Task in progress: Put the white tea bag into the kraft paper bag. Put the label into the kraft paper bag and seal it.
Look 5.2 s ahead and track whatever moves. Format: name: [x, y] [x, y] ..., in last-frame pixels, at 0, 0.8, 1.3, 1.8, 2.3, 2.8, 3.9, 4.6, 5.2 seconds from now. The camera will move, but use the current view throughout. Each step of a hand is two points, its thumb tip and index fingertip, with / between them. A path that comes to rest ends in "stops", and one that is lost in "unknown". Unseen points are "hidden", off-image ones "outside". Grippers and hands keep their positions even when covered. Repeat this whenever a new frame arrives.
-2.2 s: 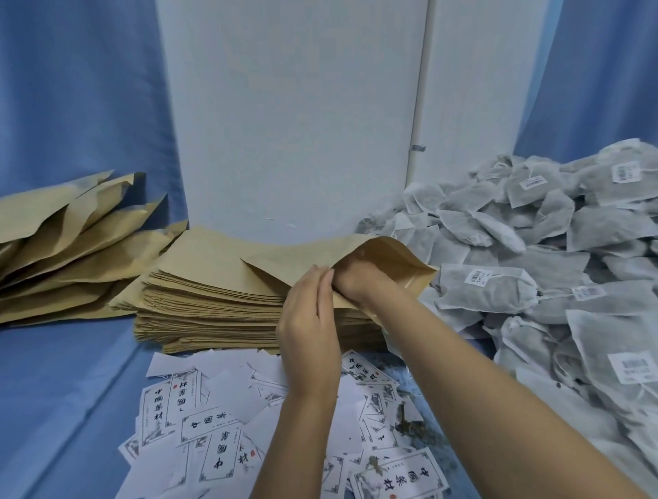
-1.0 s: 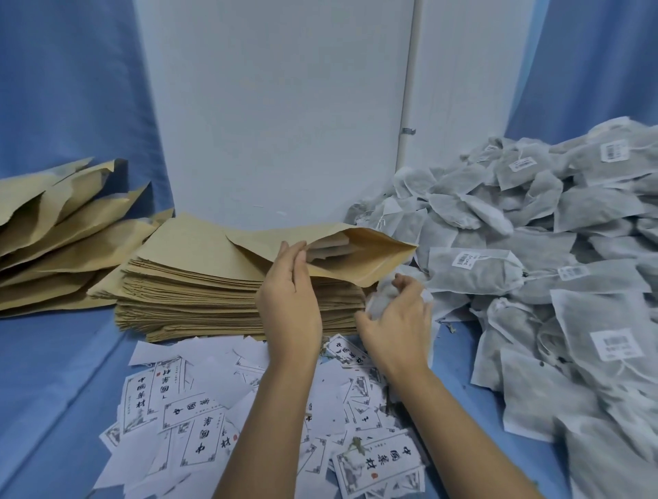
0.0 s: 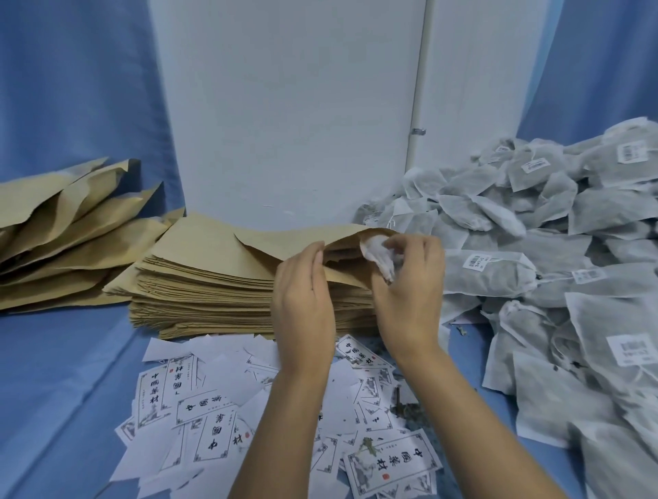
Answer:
kraft paper bag: [324, 250] [319, 252] [307, 247] [308, 249] [311, 252] [303, 254] [320, 254] [325, 259] [328, 259]
white tea bag: [378, 254] [326, 266] hidden hidden hidden hidden hidden hidden hidden
white paper label: hidden hidden hidden [335, 386] [336, 378] [336, 273] hidden hidden hidden
left hand: [317, 253]/[320, 242] [298, 264]/[305, 257] [284, 258]/[293, 249] [284, 255]/[285, 246] [276, 256]/[280, 248] [287, 265]/[270, 276] [302, 263]/[317, 261] [316, 291]/[318, 305] [321, 291]/[321, 296]
right hand: [387, 274]/[386, 245] [341, 269]/[319, 269] [316, 265]/[297, 263] [312, 337]/[312, 348] [333, 361]/[338, 353] [362, 266]/[356, 262] [331, 269]/[339, 303] [317, 292]/[316, 305] [338, 286]/[349, 301]

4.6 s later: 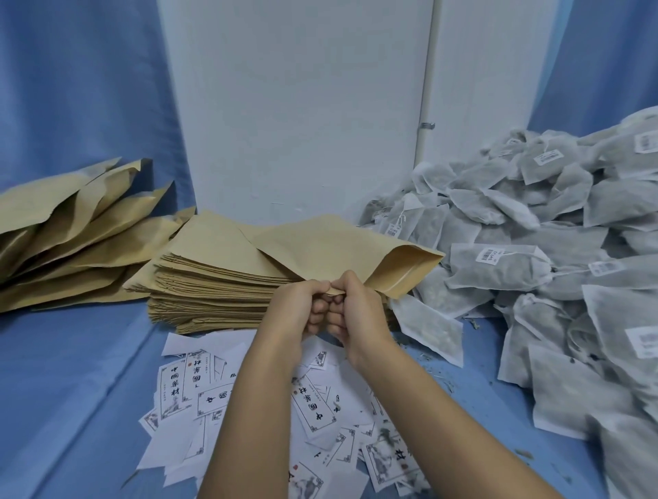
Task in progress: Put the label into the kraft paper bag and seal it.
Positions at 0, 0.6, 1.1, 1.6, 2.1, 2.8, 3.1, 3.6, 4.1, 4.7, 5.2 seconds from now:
kraft paper bag: [339, 254] [341, 254] [338, 255] [342, 256] [333, 258] [307, 258] [296, 255] [285, 252] [279, 250] [296, 256] [325, 256]
left hand: [330, 286]/[333, 299] [336, 286]/[336, 291] [321, 287]/[315, 289] [315, 278]/[317, 288] [323, 279]/[323, 291] [333, 284]/[330, 296] [324, 285]/[315, 290] [327, 284]/[321, 298] [304, 279]/[303, 294] [312, 282]/[321, 297] [330, 283]/[336, 300]
right hand: [331, 286]/[331, 299] [351, 280]/[364, 295] [354, 281]/[367, 294] [341, 278]/[341, 294] [344, 285]/[358, 298] [342, 290]/[346, 302] [346, 291]/[360, 302] [336, 293]/[345, 300] [329, 288]/[338, 296] [340, 286]/[347, 300] [333, 285]/[336, 298]

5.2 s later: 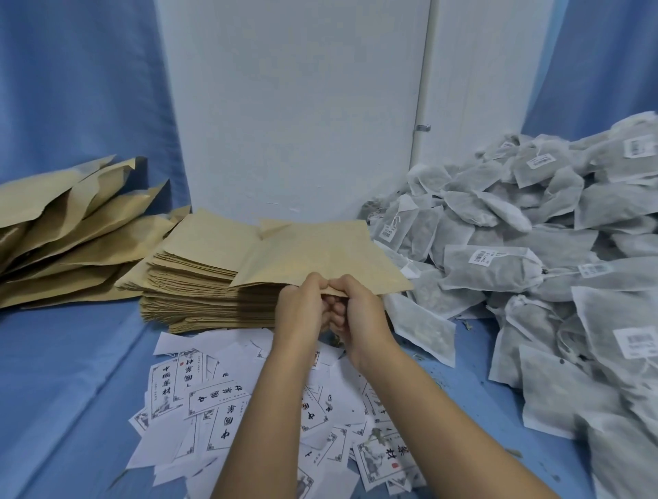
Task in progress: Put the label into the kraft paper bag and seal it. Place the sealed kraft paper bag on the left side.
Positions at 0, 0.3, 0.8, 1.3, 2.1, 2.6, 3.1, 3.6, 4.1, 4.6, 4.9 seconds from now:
kraft paper bag: [319, 256] [325, 255] [337, 258] [335, 260] [300, 260] [268, 249] [96, 150] [80, 167] [85, 168] stops
kraft paper bag: hidden hidden hidden hidden hidden hidden [310, 256] [310, 256] [284, 253] [281, 252] [221, 177]
left hand: [324, 283]/[329, 300] [318, 282]/[324, 299] [301, 281]/[304, 293] [271, 272]/[279, 293] [299, 285]/[295, 284] [263, 282]/[260, 266] [49, 170]/[51, 175] [51, 196]/[60, 191] [159, 254]/[163, 236] [203, 251]/[222, 256] [205, 232]/[204, 187]
right hand: [327, 285]/[329, 298] [329, 280]/[335, 298] [333, 282]/[339, 291] [350, 278]/[354, 287] [368, 282]/[364, 288] [327, 292]/[326, 292] [143, 190]/[152, 175] [100, 171]/[121, 182] [232, 297]/[258, 280] [299, 286]/[275, 277] [310, 289]/[293, 250]

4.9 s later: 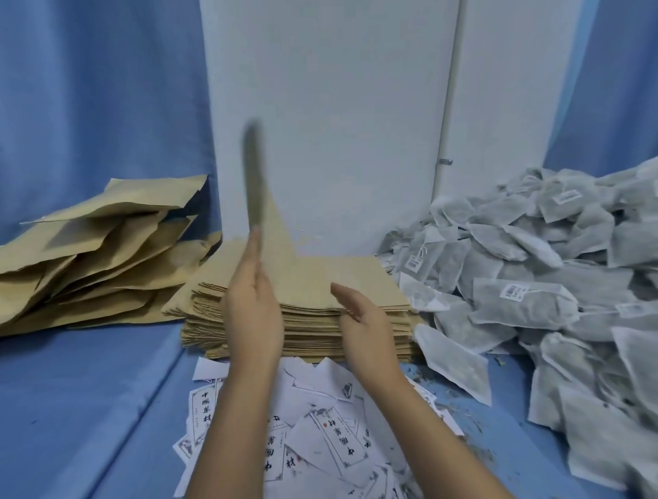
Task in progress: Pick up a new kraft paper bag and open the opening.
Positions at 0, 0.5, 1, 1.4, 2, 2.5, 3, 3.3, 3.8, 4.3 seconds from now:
kraft paper bag: [262, 211] [312, 284] [317, 284] [330, 287] [339, 288] [354, 259] [324, 281] [325, 282] [318, 288] [333, 289]
left hand: [254, 265]/[255, 224] [341, 316]/[348, 308] [337, 308]/[343, 305] [346, 317]/[353, 313] [302, 322]/[321, 283] [318, 291]/[313, 281] [296, 334]/[305, 311] [295, 334]/[301, 312] [269, 300]/[267, 272] [318, 292]/[313, 263]
right hand: [346, 321]/[329, 281] [349, 325]/[357, 318] [339, 314]/[343, 310] [354, 329]/[362, 321] [386, 317]/[379, 313] [336, 312]/[346, 260] [382, 318]/[351, 273] [383, 317]/[352, 278] [375, 309]/[380, 275] [381, 287]/[388, 267]

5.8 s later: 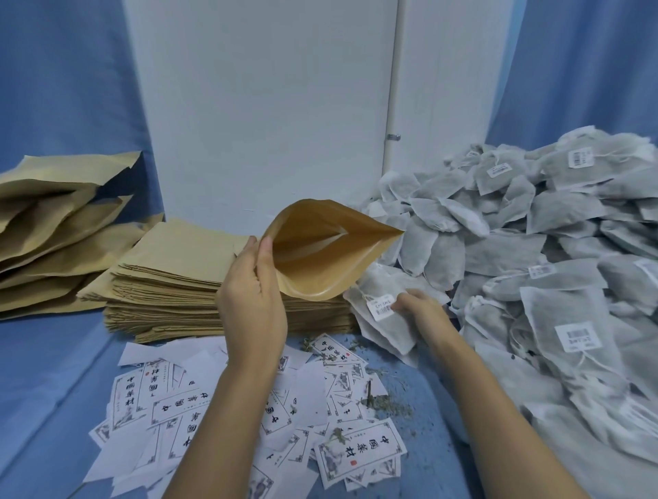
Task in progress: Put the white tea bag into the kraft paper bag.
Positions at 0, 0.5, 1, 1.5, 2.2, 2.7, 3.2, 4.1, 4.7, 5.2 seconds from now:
kraft paper bag: [319, 249] [312, 246] [284, 236] [275, 263] [280, 256] [285, 253] [294, 260] [306, 261] [303, 262] [287, 250]
white tea bag with barcode tag: [391, 300] [383, 313] [376, 295] [354, 268] [305, 271] hidden hidden hidden hidden hidden
white tea bag: [382, 331] [383, 346] [370, 326] [344, 290] [300, 294] hidden hidden hidden hidden hidden
pair of white tea bags: hidden hidden hidden hidden [411, 295] [411, 295] [405, 290] [390, 293] [387, 289] [359, 310]
left hand: [269, 244]/[270, 249] [251, 240]/[258, 255] [217, 236]/[230, 245] [272, 266]/[269, 257] [284, 263]/[282, 253] [286, 262]/[285, 255] [260, 249]/[267, 241] [263, 252]/[267, 242] [260, 252]/[261, 241] [235, 247]/[237, 234]
right hand: [390, 305]/[392, 299] [382, 309]/[385, 306] [375, 288]/[366, 270] [364, 257]/[344, 264] [327, 258]/[323, 267] [299, 260]/[299, 273] [396, 303]/[395, 297] [390, 298]/[389, 288] [398, 288]/[395, 281] [380, 292]/[376, 295]

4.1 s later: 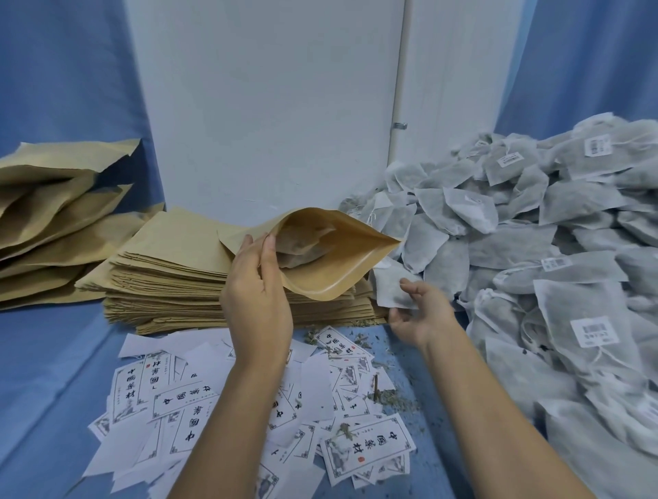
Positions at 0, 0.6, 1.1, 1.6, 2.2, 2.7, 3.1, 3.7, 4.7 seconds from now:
kraft paper bag: [311, 251] [309, 252] [293, 239] [293, 238] [279, 252] [308, 245] [307, 247] [317, 252] [334, 246]
pair of white tea bags: [397, 285] [395, 281] [366, 302] [378, 297] [322, 258] hidden hidden hidden hidden
white tea bag with barcode tag: hidden hidden hidden hidden hidden [406, 299] [406, 299] [406, 299] [380, 306]
left hand: [267, 241]/[271, 231] [265, 241]/[265, 230] [238, 236]/[240, 222] [240, 236]/[238, 223] [280, 255]/[281, 241] [297, 246]/[301, 237] [293, 250]/[300, 239] [290, 245]/[297, 237] [282, 241]/[299, 259]
right hand: [397, 290]/[395, 280] [406, 280]/[402, 273] [387, 284]/[383, 287] [388, 292]/[373, 276] [330, 245]/[324, 240] [308, 236]/[295, 240] [325, 240]/[308, 254] [404, 259]/[379, 265] [380, 302]/[403, 286]

